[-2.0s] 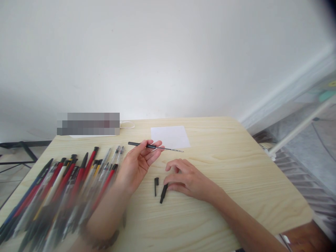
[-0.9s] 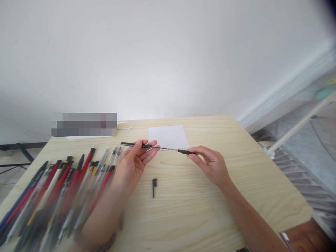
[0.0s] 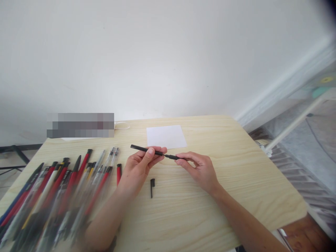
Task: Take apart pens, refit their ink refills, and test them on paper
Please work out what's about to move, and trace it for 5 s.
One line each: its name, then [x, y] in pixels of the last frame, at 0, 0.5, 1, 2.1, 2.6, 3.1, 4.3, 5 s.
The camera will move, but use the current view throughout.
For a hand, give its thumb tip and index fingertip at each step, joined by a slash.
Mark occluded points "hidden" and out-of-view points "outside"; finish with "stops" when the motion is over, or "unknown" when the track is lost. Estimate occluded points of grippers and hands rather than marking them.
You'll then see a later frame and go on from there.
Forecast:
black pen barrel: [146, 150] [147, 150] [148, 151] [155, 157] [145, 149] [145, 150] [151, 154] [151, 156]
thin ink refill: [164, 155] hidden hidden [178, 159] [180, 154] [181, 153] [176, 159] [174, 159]
black pen grip section: [174, 157] [173, 162] [172, 162] [189, 165] hidden hidden [190, 166] hidden
left hand: [155, 149]/[162, 150] [157, 151]/[161, 151] [159, 152]/[163, 153] [164, 160]/[161, 156] [154, 151]/[142, 142] [155, 152]/[143, 143] [161, 156]/[153, 152] [161, 154]/[155, 156]
right hand: [179, 162]/[176, 157] [175, 167]/[170, 159] [175, 167]/[168, 162] [180, 162]/[173, 159] [186, 156]/[180, 154] [187, 156]/[181, 154] [181, 163]/[176, 161] [180, 163]/[176, 161]

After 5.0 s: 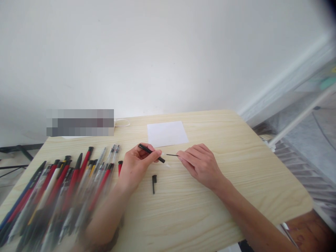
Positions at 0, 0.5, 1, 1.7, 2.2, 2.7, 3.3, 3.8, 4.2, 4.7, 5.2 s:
black pen barrel: [152, 153] [151, 151] [150, 152] [160, 159] [153, 156] [159, 159] [151, 161] [148, 156] stops
left hand: [162, 150]/[156, 152] [161, 153]/[159, 146] [164, 154]/[162, 155] [164, 161]/[165, 162] [165, 154]/[156, 171] [165, 160]/[167, 160] [163, 154]/[162, 174] [163, 154]/[163, 150] [167, 158]/[160, 159] [166, 157]/[160, 158] [167, 156]/[161, 153]

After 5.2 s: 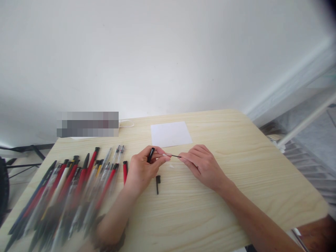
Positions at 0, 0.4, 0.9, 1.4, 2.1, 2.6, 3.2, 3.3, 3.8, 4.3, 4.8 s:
black pen barrel: [151, 155] [155, 159] [156, 160] [152, 158] [154, 157] [152, 156] [152, 156] [153, 157] [155, 160] [163, 169] [157, 161]
thin ink refill: [179, 157] [180, 155] [180, 157] [179, 158] [180, 157] [180, 157] [182, 155] [182, 154] [183, 153] [186, 151] [182, 158]
small translucent plastic tube: [171, 166] [171, 166] [171, 166] [171, 166] [171, 166] [171, 166] [171, 166] [171, 166] [171, 166] [172, 166] [170, 157]
left hand: [171, 156]/[165, 154] [168, 156]/[172, 150] [168, 158]/[171, 155] [169, 159]/[166, 157] [170, 158]/[167, 157] [168, 157]/[169, 154] [165, 155]/[165, 154] [163, 156]/[164, 153] [161, 157]/[165, 153] [170, 168]/[174, 167] [167, 160]/[169, 158]
right hand: [183, 160]/[179, 159] [184, 159]/[181, 157] [184, 159]/[181, 158] [185, 160]/[181, 160] [184, 160]/[180, 159] [184, 160]/[181, 159] [185, 158]/[183, 157] [186, 157]/[184, 157] [187, 156]/[185, 156] [190, 155]/[188, 156] [186, 161]/[184, 160]

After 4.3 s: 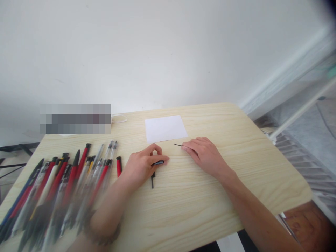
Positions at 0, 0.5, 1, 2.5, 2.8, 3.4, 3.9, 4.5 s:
black pen barrel: [158, 163] [151, 155] [151, 155] [149, 153] stops
thin ink refill: [181, 145] [177, 152] stops
small translucent plastic tube: [167, 160] [165, 152] stops
left hand: [164, 162]/[169, 161] [161, 154]/[163, 152] [162, 154]/[163, 153] [163, 154]/[162, 151] [163, 153]/[163, 151] [162, 153]/[162, 152] stops
right hand: [185, 149]/[183, 150] [181, 154]/[178, 154] [180, 155]/[178, 155] [179, 155]/[176, 155] [178, 156]/[175, 156] [180, 155]/[176, 154] stops

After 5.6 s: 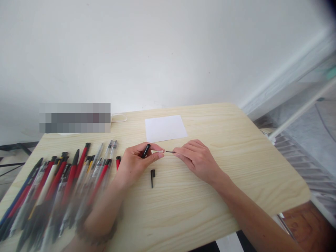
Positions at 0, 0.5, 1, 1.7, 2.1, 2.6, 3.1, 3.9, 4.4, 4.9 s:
black pen barrel: [146, 150] [146, 152] [142, 150] [143, 155] [143, 152] [143, 152] [145, 154] [148, 155] [150, 156] [142, 153]
left hand: [163, 153]/[160, 151] [156, 151]/[157, 149] [152, 148]/[153, 146] [153, 155]/[155, 153] [155, 152]/[156, 154] [156, 152]/[156, 153] [157, 153]/[158, 152] [161, 156]/[163, 157] [162, 156]/[164, 158] [158, 154]/[163, 153]

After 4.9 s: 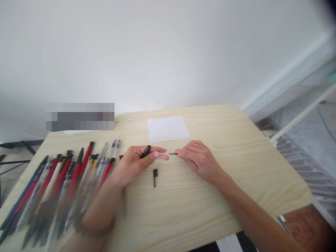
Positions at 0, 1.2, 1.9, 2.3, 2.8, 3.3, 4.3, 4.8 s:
black pen barrel: [145, 152] [152, 152] [152, 157] [153, 159] [150, 148] [149, 146] [147, 143] [147, 143]
left hand: [161, 153]/[166, 152] [156, 151]/[162, 161] [161, 157]/[168, 149] [160, 161]/[161, 159] [158, 148]/[149, 132] [157, 146]/[146, 137] [156, 143]/[148, 140] [154, 142]/[146, 139]

